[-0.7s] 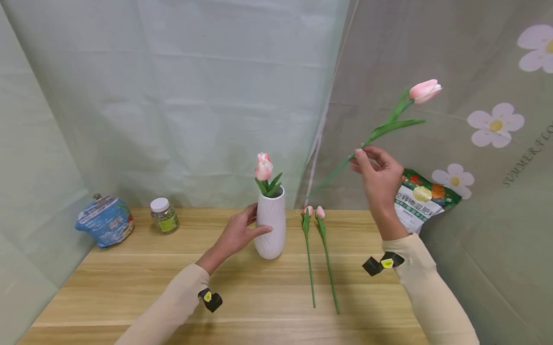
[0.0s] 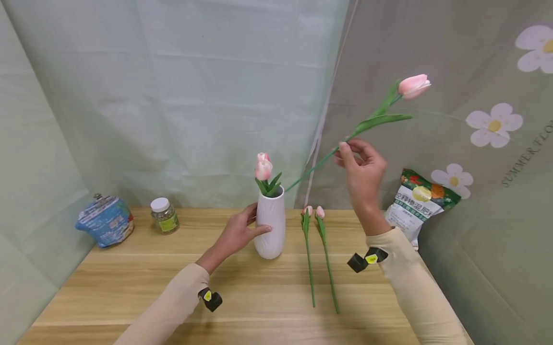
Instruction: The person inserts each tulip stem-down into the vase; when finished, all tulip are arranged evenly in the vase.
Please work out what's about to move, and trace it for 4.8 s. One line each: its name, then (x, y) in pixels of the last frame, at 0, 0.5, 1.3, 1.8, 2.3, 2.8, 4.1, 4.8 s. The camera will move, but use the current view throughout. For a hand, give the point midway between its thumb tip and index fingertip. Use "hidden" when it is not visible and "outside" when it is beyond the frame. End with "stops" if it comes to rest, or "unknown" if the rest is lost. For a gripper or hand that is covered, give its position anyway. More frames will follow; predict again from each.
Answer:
pink tulip with green stem: (354, 134) (337, 143) (309, 163) (298, 169) (294, 172) (287, 174) (277, 175) (277, 175)
right hand: (333, 142) (316, 153) (288, 176) (276, 188) (276, 186) (275, 185) (294, 194) (313, 218)

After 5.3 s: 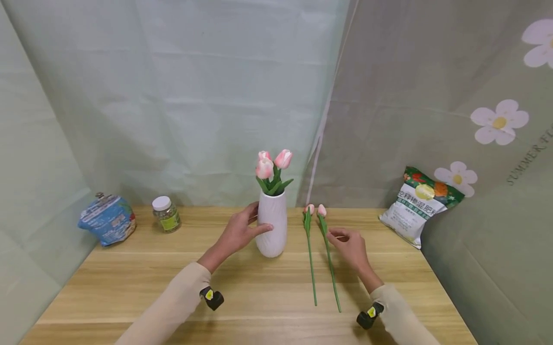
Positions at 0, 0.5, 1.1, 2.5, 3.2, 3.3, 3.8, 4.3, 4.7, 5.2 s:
pink tulip with green stem: (328, 249) (328, 249) (328, 249) (335, 243) (340, 220) (340, 216) (343, 201) (345, 189) (346, 182) (351, 171)
right hand: (319, 233) (319, 244) (318, 247) (325, 241) (331, 219) (331, 216) (334, 203) (336, 194) (336, 190) (337, 185)

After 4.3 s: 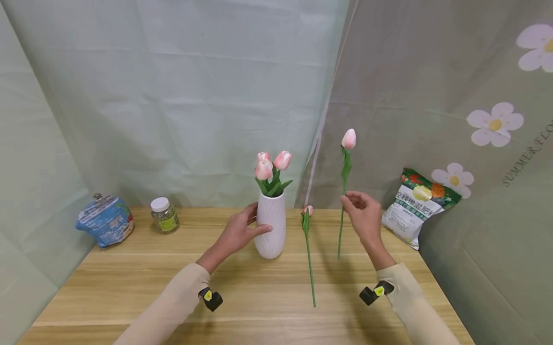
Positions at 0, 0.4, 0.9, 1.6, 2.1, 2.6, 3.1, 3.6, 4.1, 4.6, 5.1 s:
pink tulip with green stem: (344, 190) (345, 183) (350, 172) (360, 156) (365, 147) (367, 141) (360, 139) (344, 148) (328, 160) (318, 166) (307, 167)
right hand: (334, 195) (335, 191) (335, 186) (341, 170) (343, 159) (342, 150) (334, 149) (318, 159) (303, 172) (295, 178) (282, 184)

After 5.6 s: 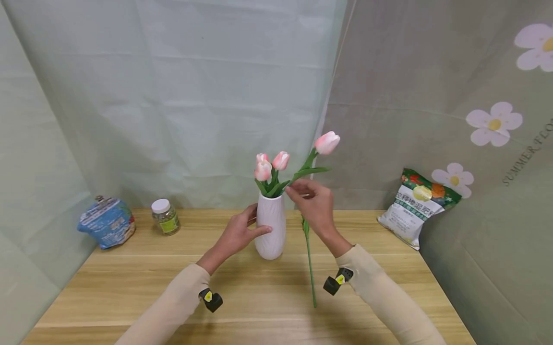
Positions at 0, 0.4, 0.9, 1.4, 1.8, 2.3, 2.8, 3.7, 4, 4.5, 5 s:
pink tulip with green stem: (302, 171) (290, 176) (286, 174) (276, 178) stops
right hand: (279, 188) (275, 192) (274, 189) (275, 195) (290, 200) (297, 218) (301, 235) (299, 244) stops

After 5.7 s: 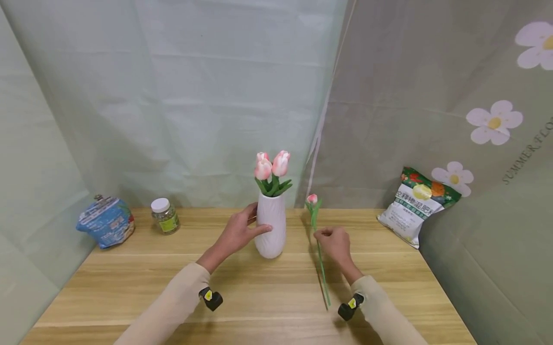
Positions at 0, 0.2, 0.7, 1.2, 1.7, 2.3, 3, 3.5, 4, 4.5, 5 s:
pink tulip with green stem: (318, 241) (319, 236) (324, 219) (328, 200) (332, 184) (339, 167) (357, 154) (368, 145) (364, 140) (352, 145) (333, 154)
right hand: (307, 235) (309, 231) (314, 217) (318, 202) (323, 188) (328, 175) (341, 162) (349, 151) (344, 146) (332, 152) (314, 162)

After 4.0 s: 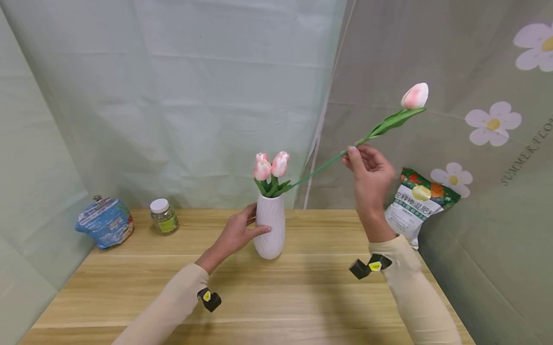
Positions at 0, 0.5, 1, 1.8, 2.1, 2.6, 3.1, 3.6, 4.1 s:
pink tulip with green stem: (363, 141) (351, 146) (332, 154) (309, 169) (302, 170) (296, 174) (294, 175) (293, 176) (289, 177)
right hand: (343, 147) (332, 152) (313, 163) (292, 178) (283, 183) (279, 188) stops

